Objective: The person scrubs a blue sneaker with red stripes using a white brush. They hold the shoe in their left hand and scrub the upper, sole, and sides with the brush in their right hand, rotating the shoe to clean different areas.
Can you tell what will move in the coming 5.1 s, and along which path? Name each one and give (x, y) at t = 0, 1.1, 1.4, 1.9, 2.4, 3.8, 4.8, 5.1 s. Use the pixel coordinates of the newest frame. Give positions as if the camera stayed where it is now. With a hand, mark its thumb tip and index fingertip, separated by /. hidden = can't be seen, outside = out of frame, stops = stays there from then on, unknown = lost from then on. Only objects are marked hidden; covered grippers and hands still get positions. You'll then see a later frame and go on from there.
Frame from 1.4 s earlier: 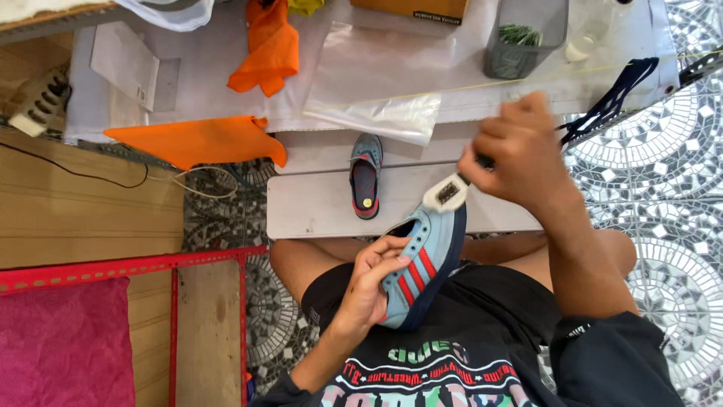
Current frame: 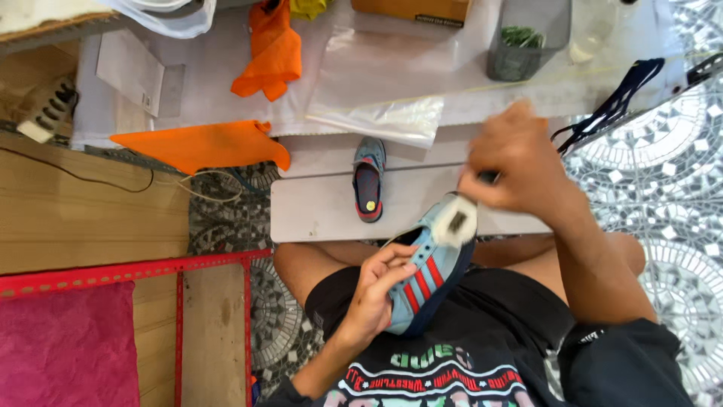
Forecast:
light blue sneaker with red stripes: (426, 270) (418, 261) (414, 260) (400, 259) (408, 270) (399, 251) (390, 251) (396, 247)
white shoe brush with black handle: (471, 200) (475, 188) (495, 161) (471, 191) (448, 195) (425, 194) (431, 219) (420, 194)
left hand: (414, 272)/(418, 258) (403, 265)/(408, 252) (396, 261)/(400, 251) (385, 254)/(388, 262) (408, 267)/(402, 266) (400, 257)/(395, 257) (398, 255)/(392, 251) (404, 257)/(398, 250)
right hand: (471, 166)/(495, 192) (478, 148)/(500, 178) (502, 120)/(524, 153) (478, 193)/(493, 204) (455, 201)/(466, 206) (431, 211)/(433, 204) (440, 229)/(442, 221) (430, 204)/(433, 200)

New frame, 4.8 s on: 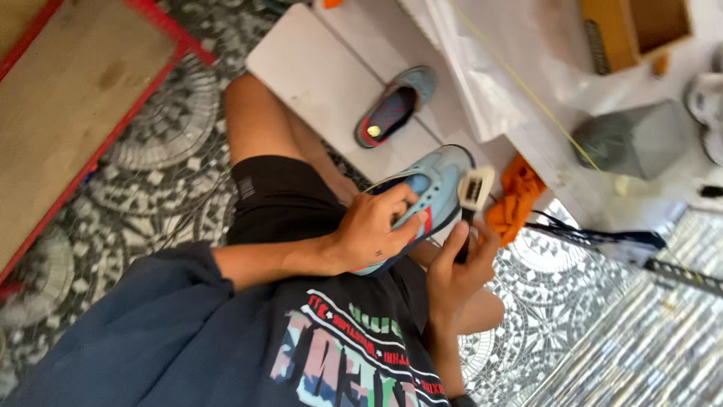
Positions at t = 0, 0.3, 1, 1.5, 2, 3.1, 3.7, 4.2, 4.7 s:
light blue sneaker with red stripes: (413, 208) (421, 210) (420, 209) (416, 210) (417, 214) (439, 225) (433, 221) (425, 223) (426, 219)
white shoe brush with black handle: (468, 214) (486, 189) (500, 199) (475, 215) (463, 241) (503, 211) (506, 196) (505, 176) (492, 211)
left hand: (419, 219)/(414, 210) (421, 225)/(419, 214) (415, 221)/(415, 214) (416, 223)/(415, 220) (418, 229)/(413, 222) (433, 247)/(430, 241) (431, 245)/(425, 231) (421, 239)/(417, 232) (427, 234)/(417, 229)
right hand: (468, 230)/(474, 224) (488, 206)/(490, 204) (497, 217)/(502, 214) (479, 225)/(477, 223) (465, 244)/(469, 244) (535, 181)/(536, 210) (540, 178)/(538, 198) (533, 168)/(539, 188) (523, 189)/(518, 213)

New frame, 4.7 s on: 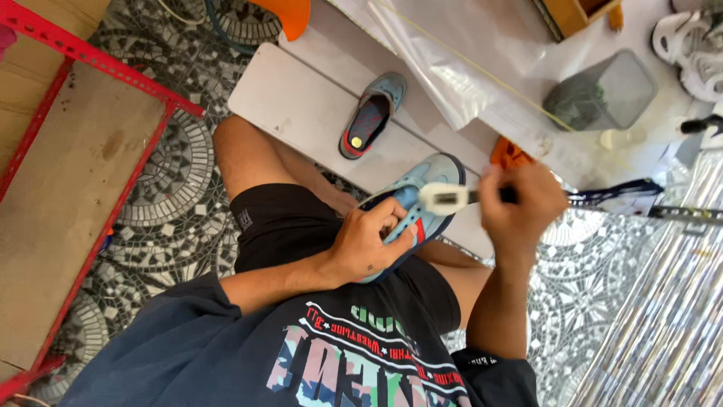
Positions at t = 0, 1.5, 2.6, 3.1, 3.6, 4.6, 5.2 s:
light blue sneaker with red stripes: (409, 217) (405, 223) (416, 207) (440, 211) (440, 211) (417, 213) (415, 217)
white shoe brush with black handle: (471, 197) (465, 219) (500, 213) (529, 231) (527, 230) (483, 205) (483, 204)
left hand: (412, 231)/(403, 229) (405, 223)/(402, 237) (396, 212)/(408, 214) (418, 217)/(430, 218) (419, 220)/(430, 220) (408, 213)/(414, 214) (410, 209)/(416, 212)
right hand: (495, 170)/(496, 193) (481, 180)/(495, 215) (462, 240)/(470, 235) (448, 246)/(485, 252) (445, 238)/(484, 252) (429, 223)/(457, 239) (429, 226)/(456, 232)

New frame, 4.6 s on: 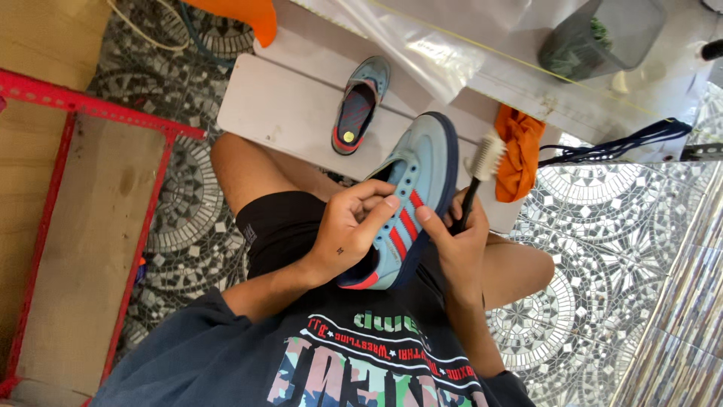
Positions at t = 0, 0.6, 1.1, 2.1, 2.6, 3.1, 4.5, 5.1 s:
light blue sneaker with red stripes: (407, 203) (404, 208) (437, 215) (397, 193) (411, 188) (414, 180) (412, 165) (388, 155)
white shoe brush with black handle: (476, 183) (476, 182) (501, 194) (461, 167) (482, 170) (471, 181) (461, 170) (470, 165)
left hand: (394, 205)/(402, 205) (396, 201)/(404, 203) (438, 212)/(440, 213) (402, 199)/(398, 210) (400, 203)/(414, 204) (417, 197)/(424, 195) (413, 179)/(425, 183) (418, 183)/(410, 181)
right hand: (421, 212)/(455, 223) (421, 215)/(453, 216) (458, 224)/(477, 229) (414, 229)/(434, 184) (416, 241)/(449, 177) (399, 231)/(438, 191) (457, 181)/(459, 211) (465, 176)/(466, 206)

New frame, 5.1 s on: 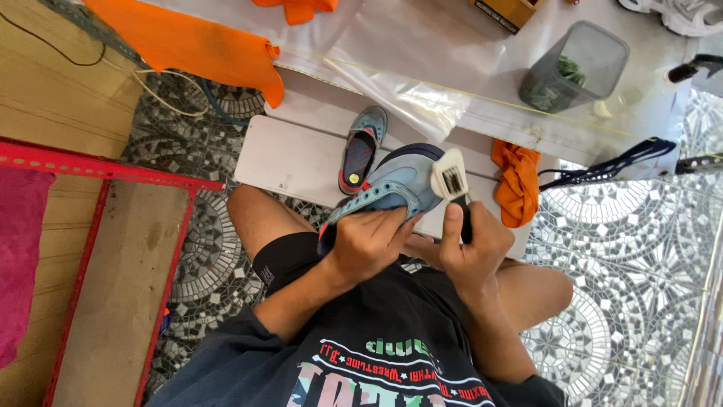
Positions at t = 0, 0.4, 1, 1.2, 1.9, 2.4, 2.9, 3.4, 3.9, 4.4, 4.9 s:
light blue sneaker with red stripes: (384, 198) (373, 198) (383, 200) (382, 202) (404, 248) (378, 284) (380, 289) (386, 291) (388, 295) (390, 303) (387, 290)
white shoe brush with black handle: (460, 200) (446, 198) (448, 210) (484, 200) (487, 185) (472, 220) (456, 195) (425, 232) (434, 259) (445, 198) (445, 217)
left hand: (414, 221)/(407, 219) (403, 218)/(401, 213) (409, 227)/(407, 221) (410, 230)/(407, 224) (388, 211)/(382, 211) (374, 208)/(414, 196) (362, 207)/(412, 192) (369, 204)/(418, 197) (365, 201)/(418, 200) (393, 218)/(419, 202) (387, 209)/(424, 201)
right hand: (456, 211)/(462, 238) (441, 212)/(458, 235) (443, 224)/(464, 238) (479, 214)/(482, 233) (458, 205)/(459, 217) (503, 222)/(447, 239) (471, 170)/(479, 199) (430, 193)/(457, 213) (440, 216)/(469, 244) (457, 160)/(469, 192) (465, 187)/(472, 218)

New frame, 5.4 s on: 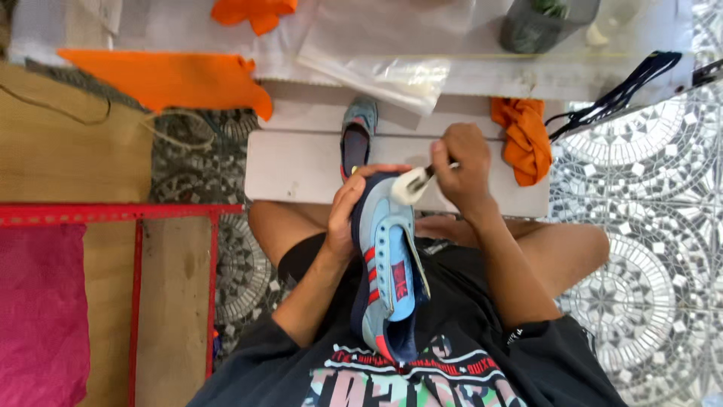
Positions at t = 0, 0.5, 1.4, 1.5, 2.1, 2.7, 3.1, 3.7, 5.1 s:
light blue sneaker with red stripes: (386, 266) (386, 272) (380, 279) (380, 275) (379, 270) (382, 261) (394, 267) (389, 271) (383, 270)
white shoe brush with black handle: (428, 174) (417, 197) (460, 182) (456, 200) (449, 186) (433, 190) (451, 176) (471, 178) (491, 208)
left hand: (364, 188)/(401, 173) (372, 191)/(408, 177) (366, 201)/(402, 182) (367, 198)/(402, 179) (367, 193)/(401, 174) (378, 185)/(410, 166) (380, 182)/(415, 170) (369, 188)/(405, 178) (376, 190)/(406, 173)
right hand: (437, 143)/(447, 169) (429, 163)/(448, 196) (467, 157)/(470, 182) (466, 170)/(469, 192) (458, 156)/(460, 178) (446, 160)/(448, 185) (460, 151)/(471, 179) (480, 155)/(487, 180) (501, 168)/(488, 190)

